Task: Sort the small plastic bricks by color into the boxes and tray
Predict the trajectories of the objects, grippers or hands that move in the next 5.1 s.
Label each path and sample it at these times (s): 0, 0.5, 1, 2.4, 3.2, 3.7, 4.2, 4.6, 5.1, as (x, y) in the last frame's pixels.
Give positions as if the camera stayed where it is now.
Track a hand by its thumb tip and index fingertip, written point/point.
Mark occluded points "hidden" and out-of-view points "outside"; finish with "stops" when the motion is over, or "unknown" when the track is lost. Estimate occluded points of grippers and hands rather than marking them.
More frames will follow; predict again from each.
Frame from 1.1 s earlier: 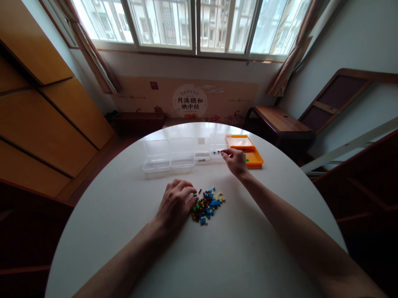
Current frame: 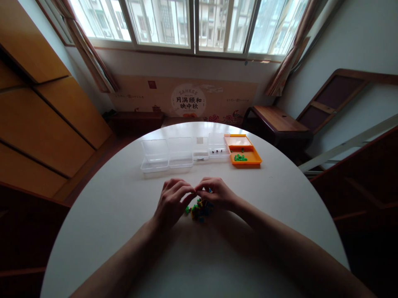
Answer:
tiny dark brick: (196, 193) (197, 191) (215, 152) stops
small dark brown brick: (198, 191) (198, 191) (198, 191) (196, 190) (201, 177) (222, 142) hidden hidden hidden
left hand: (195, 193)/(194, 193) (195, 194)/(191, 193) (192, 194)/(189, 195) (193, 190)/(194, 193) (191, 192)/(191, 189) (187, 191)/(188, 191) (189, 203)/(201, 200) (194, 200)/(200, 202) (198, 198)/(200, 201)
right hand: (198, 194)/(194, 195) (199, 190)/(199, 192) (217, 154)/(216, 156) (200, 190)/(198, 192) (204, 178)/(203, 180) (223, 144)/(222, 144) (218, 168)/(215, 168) (214, 173)/(211, 174) (209, 180)/(205, 181)

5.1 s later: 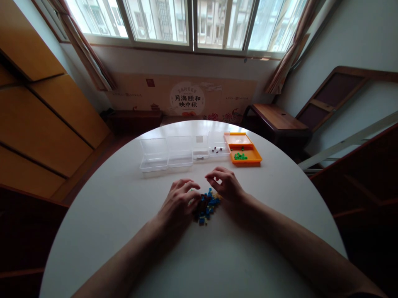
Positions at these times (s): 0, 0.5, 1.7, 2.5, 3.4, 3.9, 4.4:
small clear plastic box: (200, 154) (200, 154) (200, 154) (199, 160) (203, 164) stops
small blue brick: hidden hidden (206, 149) (204, 162) stops
left hand: (198, 198)/(201, 200) (199, 196)/(201, 198) (196, 195)/(194, 199) (196, 195)/(194, 200) (204, 213)/(213, 201) (204, 210)/(210, 211) (208, 213)/(216, 211)
right hand: (210, 179)/(206, 181) (208, 181)/(204, 183) (208, 149)/(206, 149) (207, 165)/(204, 164) (214, 185)/(211, 186) (212, 187)/(208, 189) (213, 188)/(209, 190)

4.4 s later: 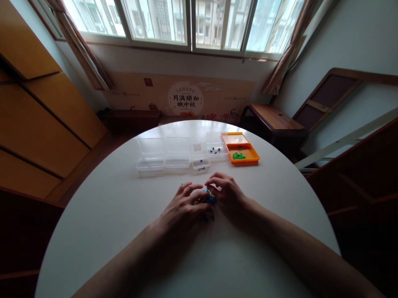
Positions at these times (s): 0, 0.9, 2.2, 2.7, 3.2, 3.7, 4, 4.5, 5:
small blue brick: hidden hidden hidden hidden (200, 197) (206, 176) (206, 161) (197, 163) (197, 163)
left hand: (205, 210)/(213, 209) (201, 205)/(207, 205) (203, 206)/(205, 206) (201, 199)/(200, 201) (200, 198)/(198, 198) (199, 201)/(197, 200) (198, 201)/(197, 201) (198, 201)/(198, 201) (207, 233)/(199, 214)
right hand: (210, 186)/(206, 189) (210, 186)/(207, 188) (209, 187)/(206, 190) (209, 197)/(204, 197) (205, 200)/(203, 199) (209, 177)/(208, 178) (209, 163)/(208, 164) (209, 165)/(208, 165) (215, 225)/(218, 209)

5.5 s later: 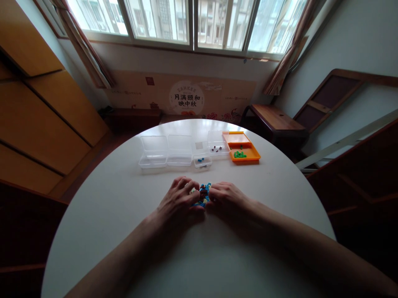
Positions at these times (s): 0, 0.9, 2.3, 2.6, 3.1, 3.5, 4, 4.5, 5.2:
small blue brick: hidden hidden (199, 188) (199, 189) (204, 183) (206, 155) (205, 158) stops
left hand: (204, 210)/(199, 199) (201, 205)/(204, 204) (196, 191)/(198, 191) (195, 190)/(197, 191) (195, 190)/(195, 189) (193, 193)/(195, 193) (199, 202)/(207, 198) (203, 205)/(207, 207) (195, 186)/(196, 187)
right hand: (207, 203)/(213, 202) (208, 181)/(211, 183) (205, 191)/(204, 191) (201, 192)/(202, 191) (205, 187)/(205, 187) (208, 157)/(209, 157) (213, 165)/(212, 164) (212, 170)/(210, 171) (198, 187)/(199, 188)

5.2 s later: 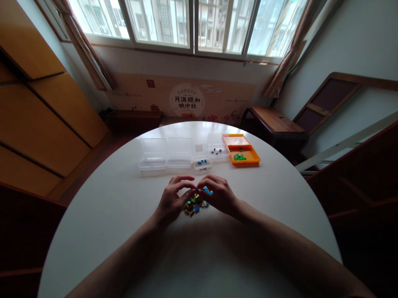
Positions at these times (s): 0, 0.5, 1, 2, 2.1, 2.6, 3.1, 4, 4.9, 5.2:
small blue brick: (197, 189) (196, 188) (205, 169) (203, 163) stops
small pale yellow brick: hidden hidden hidden hidden hidden hidden hidden (196, 184) (186, 164) (177, 154)
left hand: (194, 189)/(195, 191) (194, 188)/(195, 189) (188, 187)/(189, 187) (196, 210)/(198, 208) (197, 209)/(198, 209) (199, 207)/(200, 206) (200, 205)/(203, 207) (190, 189)/(192, 191) (189, 189)/(187, 193) (186, 188)/(184, 192)
right hand: (198, 191)/(199, 192) (197, 191)/(199, 191) (207, 170)/(207, 169) (211, 174)/(209, 172) (210, 175)/(208, 173) (208, 177)/(206, 177) (208, 178)/(206, 180) (202, 188)/(198, 188) (188, 165)/(188, 166) (178, 154)/(177, 154)

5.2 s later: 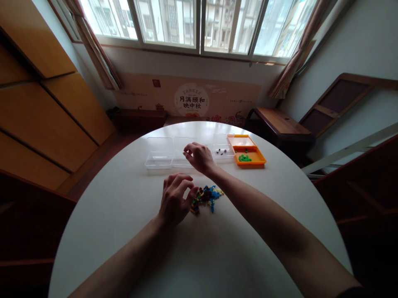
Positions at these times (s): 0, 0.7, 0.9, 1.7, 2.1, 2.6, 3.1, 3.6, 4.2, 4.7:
small pale yellow brick: hidden hidden hidden hidden (203, 190) (201, 185) (203, 157) hidden hidden hidden
left hand: (195, 187)/(193, 190) (203, 199)/(209, 194) (203, 200)/(210, 194) (203, 192)/(204, 192) (201, 189)/(200, 191) (195, 185)/(195, 187) (193, 184)/(193, 187) (196, 184)/(196, 186) (209, 195)/(210, 191) (209, 193)/(208, 194)
right hand: (185, 153)/(185, 153) (214, 173)/(212, 174) (218, 179)/(216, 180) (212, 188)/(210, 188) (202, 193)/(205, 194) (202, 183)/(203, 185) (202, 158)/(200, 156) (229, 191)/(224, 192) (217, 189)/(216, 188) (219, 193)/(219, 191)

